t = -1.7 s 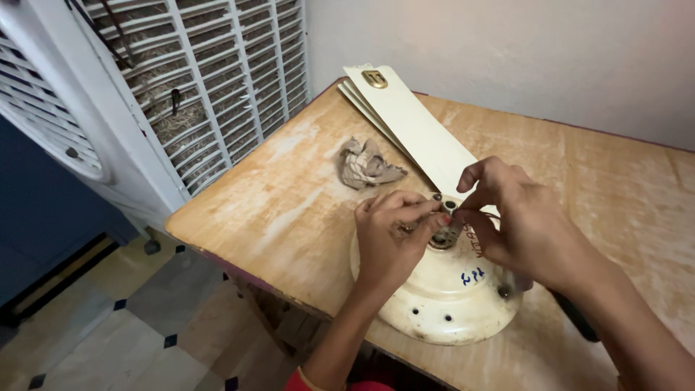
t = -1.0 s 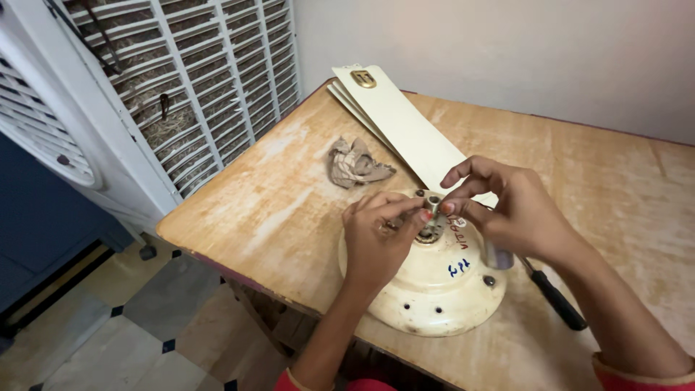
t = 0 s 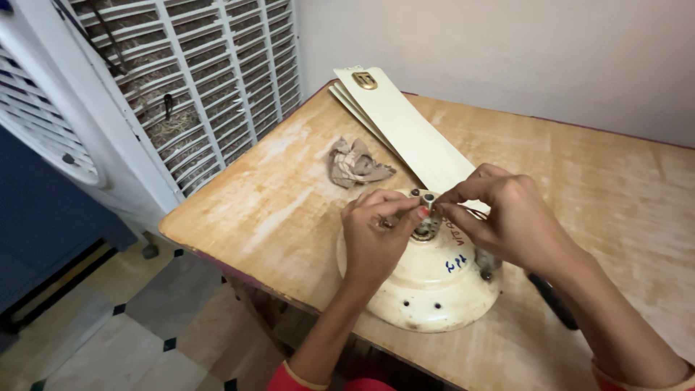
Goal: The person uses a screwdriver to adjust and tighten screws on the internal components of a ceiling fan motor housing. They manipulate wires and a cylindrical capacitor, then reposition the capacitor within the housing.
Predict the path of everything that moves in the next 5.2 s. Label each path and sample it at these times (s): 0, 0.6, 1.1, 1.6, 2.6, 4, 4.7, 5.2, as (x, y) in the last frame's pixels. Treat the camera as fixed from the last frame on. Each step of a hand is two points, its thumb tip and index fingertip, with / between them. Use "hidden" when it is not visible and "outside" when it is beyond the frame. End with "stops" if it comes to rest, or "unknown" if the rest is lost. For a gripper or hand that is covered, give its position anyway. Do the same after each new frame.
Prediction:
black-handled screwdriver: (541, 287) (547, 287) (608, 218) (505, 100) (459, 125) (454, 124) (451, 131) (449, 136)
right hand: (448, 213)/(445, 203) (552, 302)/(575, 296) (620, 209)/(625, 214) (538, 60)/(544, 29) (481, 109)/(467, 60) (455, 95)/(471, 87) (444, 115)/(485, 103) (441, 117)/(470, 103)

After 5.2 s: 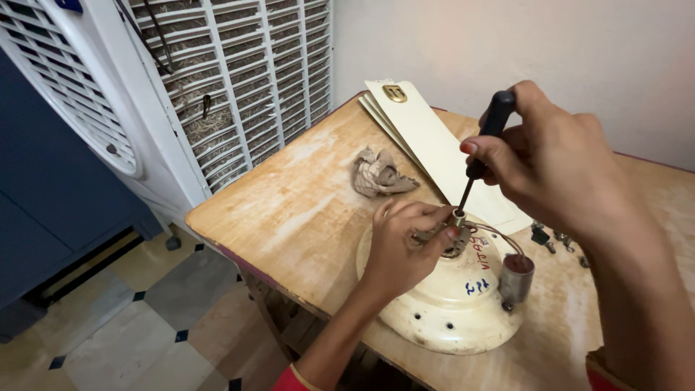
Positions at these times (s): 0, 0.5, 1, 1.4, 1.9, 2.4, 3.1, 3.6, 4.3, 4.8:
black-handled screwdriver: (481, 157) (485, 150) (484, 160) (482, 163) (478, 160) (479, 163) (486, 158) (476, 167) (473, 171) (481, 170)
right hand: (472, 137)/(503, 125) (479, 133)/(501, 130) (471, 147)/(498, 144) (454, 160)/(496, 159) (491, 143)/(478, 114) (502, 143)/(497, 114) (495, 143)/(499, 116) (485, 158)/(470, 134) (478, 170)/(500, 149) (500, 154)/(490, 140)

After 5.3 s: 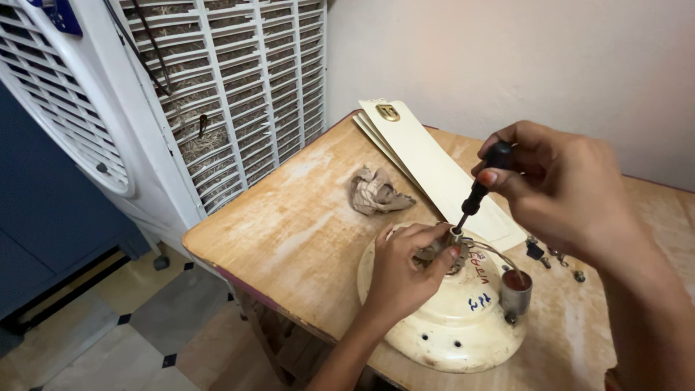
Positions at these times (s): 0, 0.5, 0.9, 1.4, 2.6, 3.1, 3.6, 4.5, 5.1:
silver cylindrical capacitor with wires: (515, 293) (515, 293) (515, 293) (515, 293) (515, 293) (515, 293) (523, 309) (519, 311) (455, 333)
left hand: (456, 252)/(448, 230) (456, 253)/(447, 229) (454, 252)/(448, 229) (453, 252)/(449, 230) (454, 252)/(449, 232) (455, 251)/(449, 229) (445, 244)/(450, 225) (464, 272)/(459, 220) (447, 270)/(457, 220)
right hand: (487, 175)/(487, 161) (480, 189)/(480, 182) (480, 190)/(482, 180) (504, 176)/(491, 159) (457, 179)/(489, 171) (476, 176)/(477, 168) (455, 191)/(487, 190) (464, 186)/(472, 182) (452, 182)/(478, 177)

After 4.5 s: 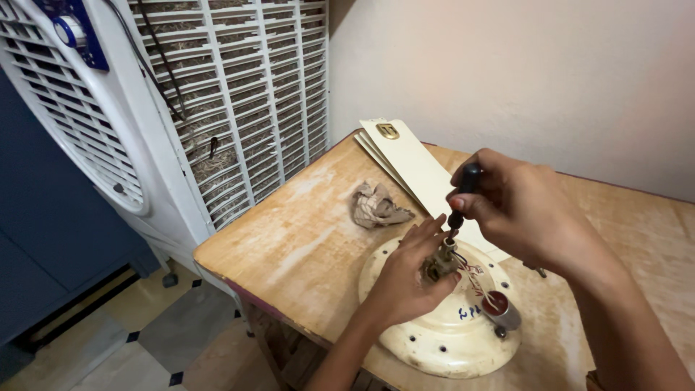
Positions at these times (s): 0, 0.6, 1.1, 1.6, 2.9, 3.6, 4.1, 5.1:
black-handled screwdriver: (459, 206) (456, 204) (460, 209) (461, 206) (527, 167) (505, 240) (479, 248) (487, 239)
silver cylindrical capacitor with wires: (501, 312) (444, 331) (420, 323) (425, 323) (475, 330) (473, 331) (485, 327) (493, 328)
left hand: (456, 280)/(452, 232) (441, 278)/(450, 231) (420, 266)/(448, 234) (436, 259)/(451, 236) (459, 274)/(446, 239) (442, 261)/(439, 244) (444, 260)/(442, 240) (441, 265)/(445, 243)
right hand: (451, 199)/(459, 195) (440, 196)/(465, 191) (439, 202)/(481, 204) (456, 191)/(461, 183) (550, 137)/(554, 129) (465, 262)/(471, 238) (467, 259)/(469, 252) (464, 256)/(484, 237)

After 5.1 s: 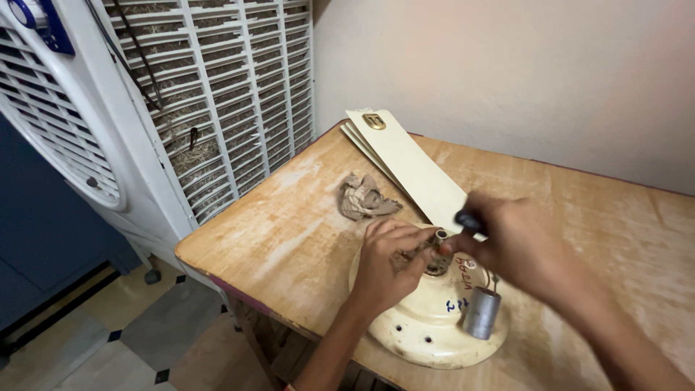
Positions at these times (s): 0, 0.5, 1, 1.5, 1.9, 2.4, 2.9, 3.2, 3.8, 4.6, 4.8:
black-handled screwdriver: (474, 226) (518, 183) (472, 174) (457, 175) (448, 174) (453, 175) (459, 176) (456, 179) (456, 179) stops
right hand: (452, 243)/(471, 224) (502, 139)/(481, 142) (468, 162)/(464, 144) (463, 156)/(465, 126) (449, 154)/(446, 116) (450, 155)/(468, 127) (478, 159)/(457, 130) (477, 162)/(453, 134) (452, 160)/(464, 142) (442, 165)/(456, 143) (461, 165)/(446, 146)

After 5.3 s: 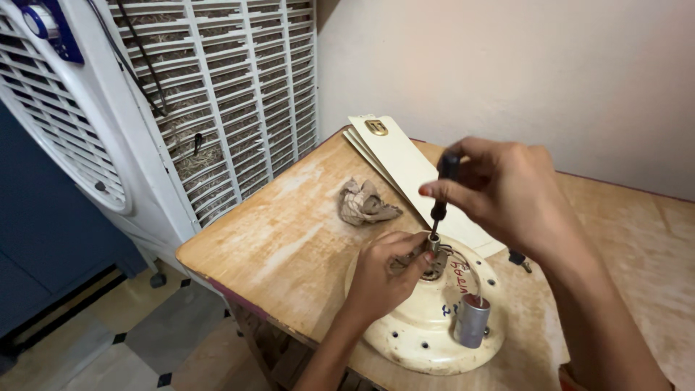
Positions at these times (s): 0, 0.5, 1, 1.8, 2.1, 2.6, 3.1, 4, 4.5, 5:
black-handled screwdriver: (441, 200) (447, 203) (452, 206) (518, 179) (511, 181) (514, 199) (530, 240) (529, 244) (527, 160) (485, 187)
silver cylindrical capacitor with wires: (471, 320) (471, 320) (471, 320) (471, 320) (486, 317) (488, 313) (478, 317) (451, 318) (439, 323) (443, 317)
left hand: (428, 257)/(426, 239) (427, 256)/(426, 237) (430, 256)/(428, 236) (427, 257)/(428, 240) (429, 255)/(426, 238) (419, 248)/(425, 236) (420, 248)/(415, 243) (428, 261)/(441, 236) (443, 285)/(436, 237) (435, 275)/(437, 235)
right hand: (427, 189)/(448, 175) (444, 187)/(432, 177) (457, 199)/(456, 190) (520, 153)/(539, 135) (526, 173)/(541, 159) (524, 203)/(543, 189) (552, 258)/(568, 249) (559, 249)/(568, 230) (554, 144)/(593, 107) (496, 174)/(513, 138)

